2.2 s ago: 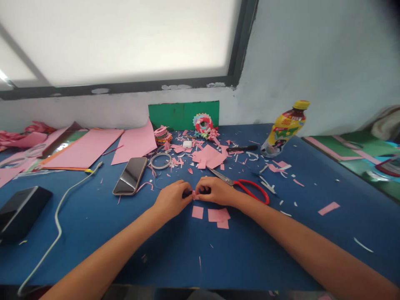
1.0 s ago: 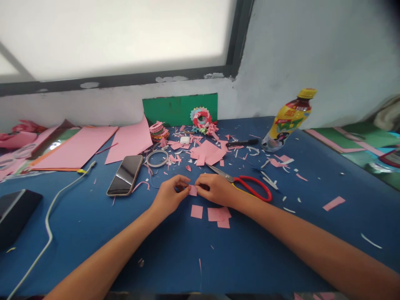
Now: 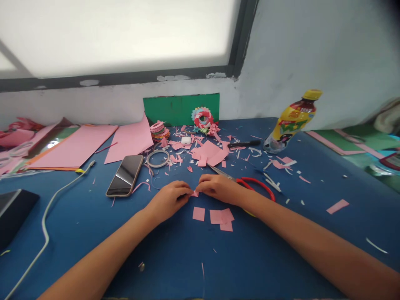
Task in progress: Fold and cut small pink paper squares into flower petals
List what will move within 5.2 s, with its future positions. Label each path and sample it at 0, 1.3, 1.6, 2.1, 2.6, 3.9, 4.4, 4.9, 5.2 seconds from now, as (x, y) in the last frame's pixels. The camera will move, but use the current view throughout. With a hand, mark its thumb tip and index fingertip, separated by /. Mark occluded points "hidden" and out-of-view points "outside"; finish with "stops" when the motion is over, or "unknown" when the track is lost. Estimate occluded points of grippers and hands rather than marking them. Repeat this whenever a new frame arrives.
left hand: (190, 195)/(196, 196) (190, 201)/(197, 199) (191, 201)/(198, 199) (191, 214)/(197, 203) (187, 216)/(192, 204) (180, 186)/(184, 188) unknown

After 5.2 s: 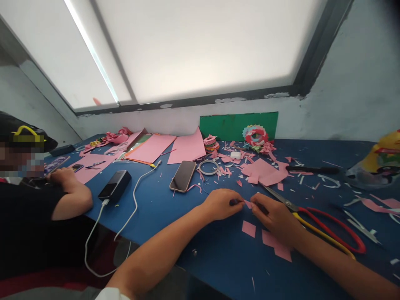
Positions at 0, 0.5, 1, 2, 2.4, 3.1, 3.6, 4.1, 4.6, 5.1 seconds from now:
left hand: (243, 205)/(245, 203) (243, 207)/(245, 205) (246, 210)/(246, 208) (246, 208)/(247, 207) (244, 206)/(247, 205) (243, 195)/(245, 197) (248, 204)/(251, 200) (247, 196)/(249, 198) (245, 205)/(246, 207) (242, 208)/(245, 209)
right hand: (252, 204)/(253, 210) (250, 206)/(250, 210) (251, 208)/(252, 214) (250, 206)/(252, 211) (253, 201)/(253, 204) (250, 197)/(245, 200) (249, 199)/(248, 206) (250, 197)/(253, 209) (249, 204)/(256, 213) (253, 209)/(249, 211)

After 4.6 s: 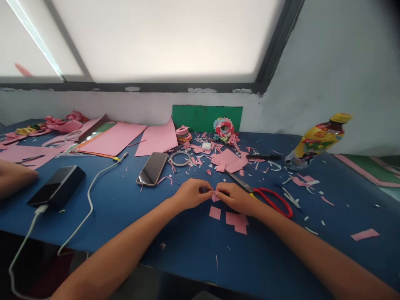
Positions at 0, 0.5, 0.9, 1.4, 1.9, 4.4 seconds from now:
left hand: (212, 192)/(213, 194) (209, 196)/(212, 196) (208, 197)/(217, 200) (207, 198)/(215, 201) (211, 202)/(213, 204) (217, 191)/(216, 191)
right hand: (215, 191)/(221, 199) (219, 195)/(215, 197) (223, 196)/(216, 198) stops

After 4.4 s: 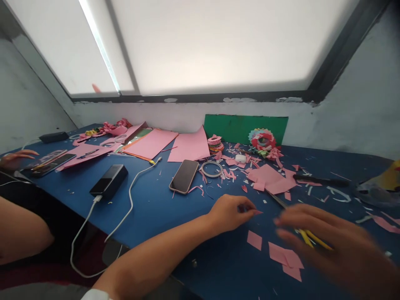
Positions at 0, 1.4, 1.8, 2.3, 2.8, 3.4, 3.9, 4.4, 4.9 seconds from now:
small pink paper square: (258, 212) (258, 215) (257, 215) (257, 216) (261, 218) (258, 211) (261, 211) (264, 213) (258, 221)
left hand: (260, 214)/(255, 212) (251, 212)/(252, 213) (251, 214)/(252, 216) (254, 216)/(256, 218) (254, 214)/(252, 212) (250, 207)/(253, 210) (255, 212)/(262, 213) (262, 216)/(264, 216) (253, 214)/(253, 217)

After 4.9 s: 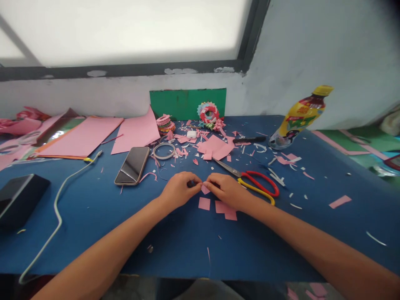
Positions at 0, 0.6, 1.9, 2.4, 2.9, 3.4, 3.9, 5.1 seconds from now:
left hand: (200, 184)/(202, 186) (200, 188)/(202, 189) (197, 194)/(203, 193) (195, 195)/(202, 194) (196, 193)/(202, 193) (197, 193)/(201, 193) (205, 190)/(201, 192) (201, 190)/(205, 192)
right hand: (205, 183)/(209, 190) (209, 186)/(206, 188) (212, 189)/(206, 189) (212, 188)/(204, 188) (211, 189)/(204, 189) (214, 191)/(209, 186) (212, 189)/(209, 190) (207, 185)/(208, 186)

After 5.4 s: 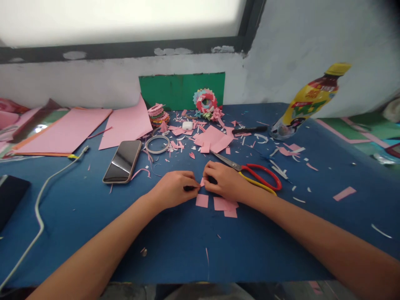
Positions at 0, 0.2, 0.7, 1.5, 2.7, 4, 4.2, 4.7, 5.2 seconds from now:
left hand: (197, 188)/(201, 191) (194, 188)/(202, 190) (192, 190)/(201, 193) (195, 197)/(203, 191) (204, 184)/(207, 182) (199, 181)/(201, 184) (199, 183)/(201, 186) (198, 185)/(201, 186) (196, 188)/(202, 186)

